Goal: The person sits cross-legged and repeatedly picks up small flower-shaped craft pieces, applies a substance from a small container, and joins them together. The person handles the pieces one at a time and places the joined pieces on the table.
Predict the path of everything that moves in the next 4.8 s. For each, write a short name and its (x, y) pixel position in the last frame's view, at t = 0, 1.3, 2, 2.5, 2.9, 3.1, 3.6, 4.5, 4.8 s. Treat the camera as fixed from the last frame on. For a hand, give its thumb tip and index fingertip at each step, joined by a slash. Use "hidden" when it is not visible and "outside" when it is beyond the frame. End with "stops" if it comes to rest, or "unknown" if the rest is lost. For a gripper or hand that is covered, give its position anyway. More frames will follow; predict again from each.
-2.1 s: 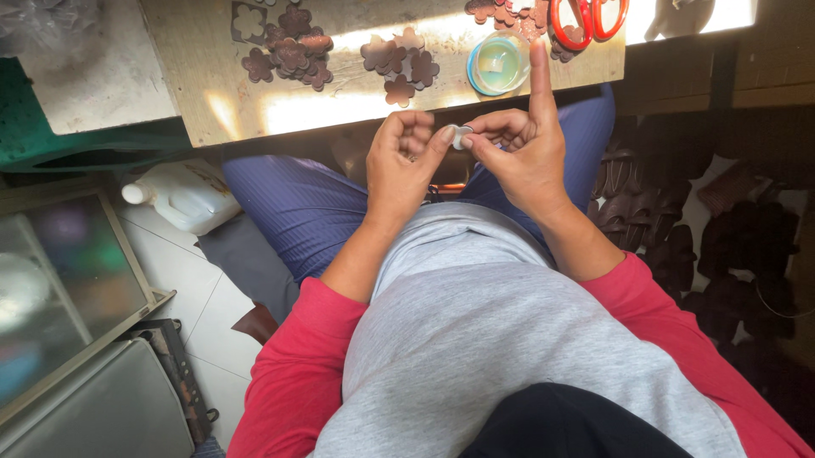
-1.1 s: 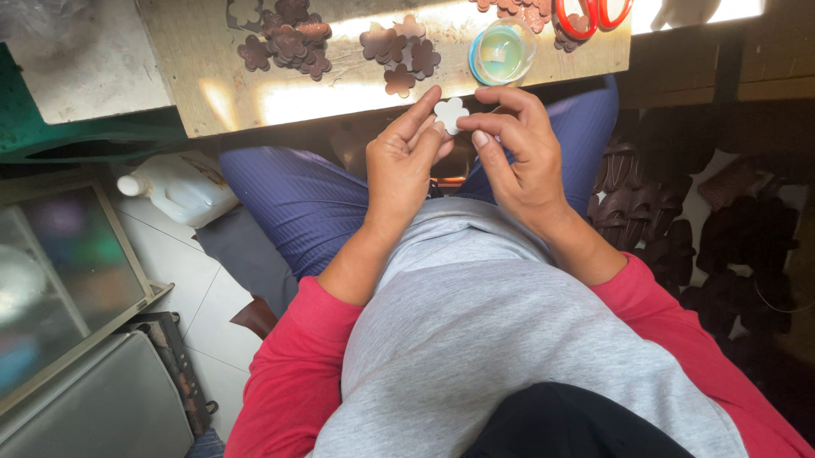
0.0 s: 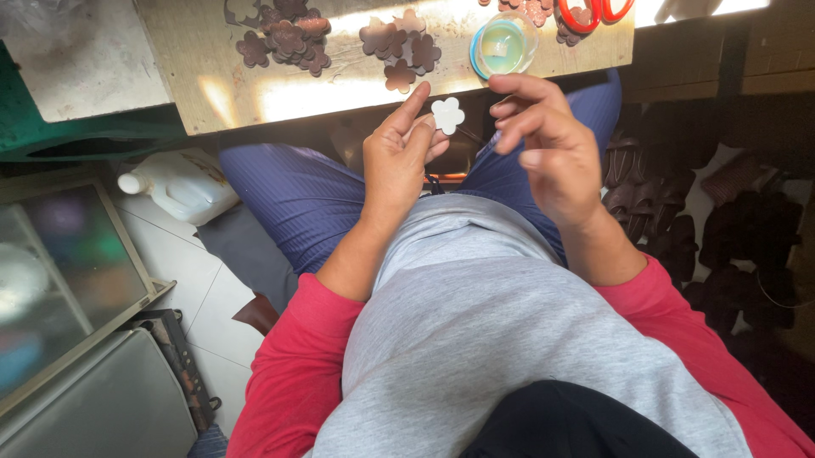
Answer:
brown flower cutout with white back: (447, 114) (463, 126) (463, 143) (455, 136) (453, 138) (456, 135) (450, 135) (448, 131) (458, 135)
brown flower cutout: (399, 75) (389, 98) (445, 150) (450, 140) (451, 141) hidden hidden hidden hidden
left hand: (430, 120)/(425, 84) (411, 88)/(398, 89) (437, 139)/(443, 106) (433, 136)/(432, 97) (429, 133)/(431, 97) (444, 136)/(430, 95) (442, 134)/(424, 93) (449, 140)/(418, 93) (466, 173)/(447, 113)
right hand: (525, 154)/(505, 145) (483, 128)/(497, 74) (484, 136)/(490, 72) (477, 131)/(494, 70) (474, 132)/(493, 70) (472, 132)/(492, 70) (472, 130)/(488, 73) (465, 133)/(480, 71) (470, 124)/(488, 66)

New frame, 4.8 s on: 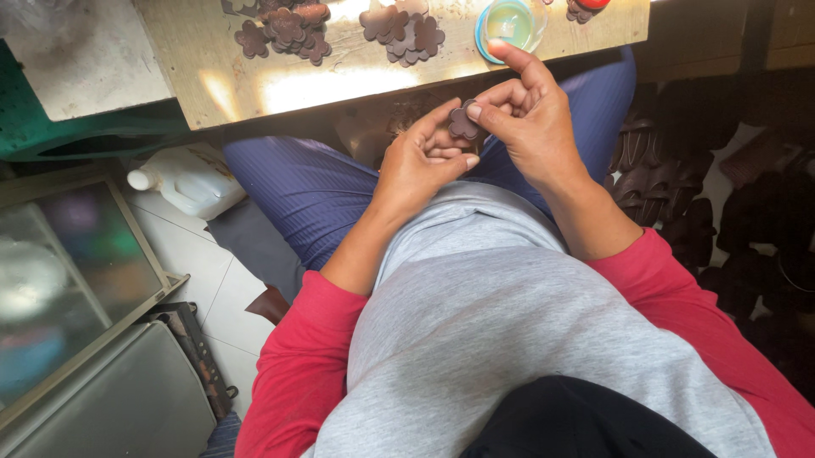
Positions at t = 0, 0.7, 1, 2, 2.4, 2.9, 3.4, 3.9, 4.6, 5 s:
brown flower cutout with white back: (463, 121) (457, 115) (451, 111) hidden hidden hidden hidden hidden hidden hidden
brown flower cutout with white back: hidden hidden hidden hidden hidden (498, 48) (471, 117) (452, 106) (450, 110) (450, 116)
left hand: (472, 160)/(451, 98) (450, 118)/(438, 88) (440, 113)/(423, 82) (417, 59)/(414, 36) (416, 123)/(414, 114) (453, 106)/(433, 59) (462, 126)/(468, 96) (433, 110)/(452, 92) (431, 114)/(449, 95) (435, 122)/(398, 74)
right hand: (475, 108)/(493, 47) (485, 96)/(494, 49) (485, 98)/(493, 54) (538, 21)/outside outside (518, 55)/(587, 5) (483, 131)/(539, 72) (480, 126)/(464, 109) (464, 135)/(451, 109) (472, 135)/(460, 112)

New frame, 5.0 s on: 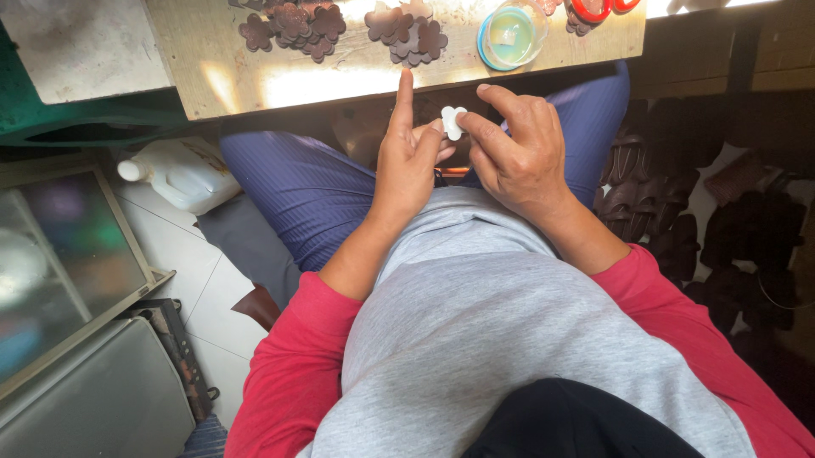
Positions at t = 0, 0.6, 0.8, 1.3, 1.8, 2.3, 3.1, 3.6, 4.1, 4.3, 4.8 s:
brown flower cutout with white back: (452, 121) (449, 120) (456, 125) (460, 130) (468, 111) (469, 116) (469, 145) (464, 148) (462, 148) (461, 146) (458, 142)
brown flower cutout: (382, 23) (382, 23) (382, 23) (382, 23) (373, 27) (364, 30) (455, 152) (459, 151) hidden hidden hidden
left hand: (437, 126)/(402, 77) (429, 120)/(400, 70) (438, 121)/(416, 72) (447, 124)/(436, 84) (386, 29)/(379, 12) (381, 21)/(374, 21) (439, 123)/(456, 106) (442, 125)/(457, 107) (456, 141)/(451, 106) (458, 145)/(449, 104) (453, 139)/(442, 98)
right hand: (473, 140)/(463, 116) (521, 125)/(526, 89) (518, 112)/(553, 55) (477, 130)/(507, 63) (489, 117)/(524, 51) (490, 122)/(525, 57) (490, 139)/(508, 64) (480, 142)/(499, 68) (476, 141)/(496, 68) (474, 141)/(495, 67) (488, 124)/(537, 50)

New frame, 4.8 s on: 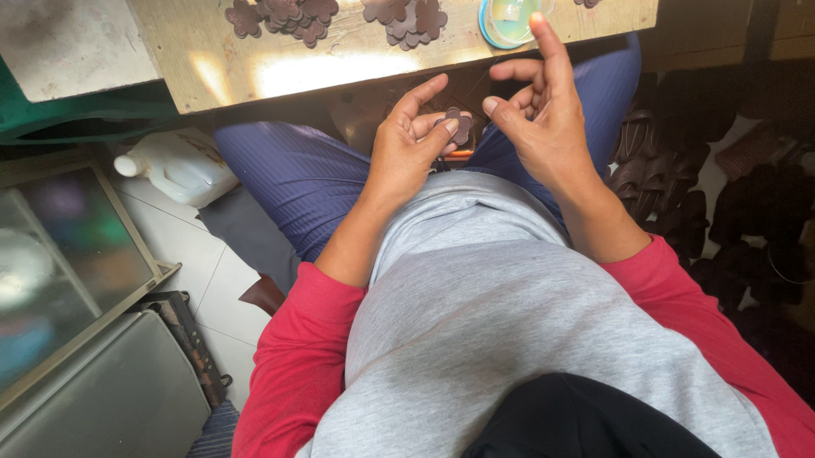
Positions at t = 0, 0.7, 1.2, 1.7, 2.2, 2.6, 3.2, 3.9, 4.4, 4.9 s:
brown flower cutout with white back: (458, 125) (456, 112) (463, 98) (460, 105) (462, 108) (461, 112) (403, 79) hidden hidden hidden
left hand: (454, 122)/(442, 78) (449, 115)/(443, 77) (462, 123)/(436, 69) (458, 120)/(435, 74) (459, 123)/(437, 77) (461, 126)/(439, 82) (398, 79)/(382, 58) (307, 18)/outside (405, 100)/(395, 68) (442, 108)/(440, 78)
right hand: (490, 105)/(542, 25) (467, 128)/(519, 25) (479, 108)/(509, 38) (474, 111)/(504, 36) (473, 111)/(503, 36) (469, 110)/(505, 32) (483, 95)/(495, 44) outside outside unknown

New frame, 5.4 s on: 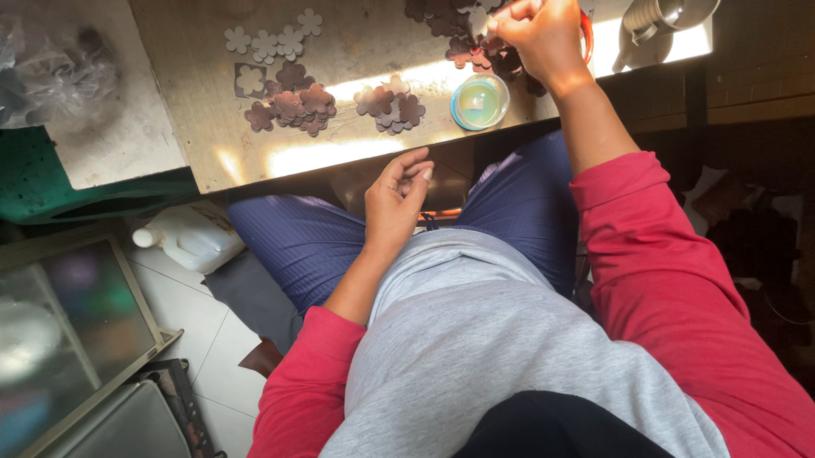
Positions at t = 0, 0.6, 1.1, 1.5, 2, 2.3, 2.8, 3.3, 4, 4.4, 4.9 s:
brown flower cutout with white back: (481, 23) (430, 151) (428, 162) (431, 168) (426, 168) (428, 168) (426, 169) (423, 171) (426, 170) (433, 174) (442, 172)
left hand: (427, 174)/(423, 151) (413, 152)/(413, 126) (420, 166)/(414, 142) (417, 164)/(417, 148) (414, 170)/(401, 135) (413, 172)/(400, 135) (409, 172)/(390, 138) (407, 174)/(388, 138) (409, 171)/(388, 137) (419, 171)/(401, 139) (369, 98)/(354, 78)
right hand: (495, 20)/(500, 23) (444, 167)/(464, 142) (444, 182)/(490, 101) (442, 176)/(475, 117) (455, 176)/(437, 165) (448, 182)/(433, 168) (444, 190)/(424, 170) (444, 183)/(428, 166) (500, 142)/(535, 108) (443, 183)/(447, 163) (458, 176)/(475, 126)

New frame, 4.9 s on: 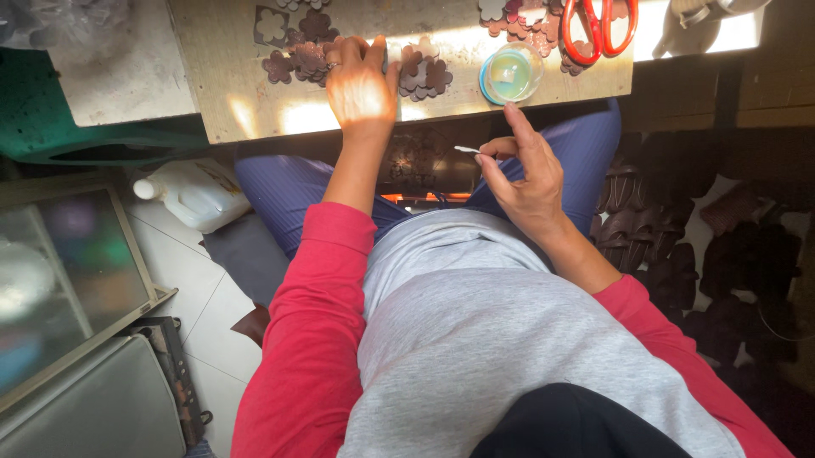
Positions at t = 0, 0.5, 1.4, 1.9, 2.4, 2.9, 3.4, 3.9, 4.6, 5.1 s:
brown flower cutout with white back: (467, 150) (460, 153) (468, 171) (463, 170) (459, 171) (458, 166) (456, 161) (459, 160) stops
brown flower cutout: (390, 58) (381, 53) (447, 155) (458, 169) (456, 170) hidden hidden hidden hidden hidden
left hand: (394, 65)/(381, 42) (381, 59)/(374, 35) (429, 149)/(427, 124) (444, 161)/(442, 130) (440, 157)/(439, 128) (457, 168)/(431, 122) (454, 165)/(428, 119) (455, 165)/(429, 125) (455, 165)/(428, 123) (420, 146)/(409, 125)
right hand: (483, 157)/(511, 103) (475, 160)/(502, 102) (488, 166)/(498, 103) (483, 163)/(494, 103) stops

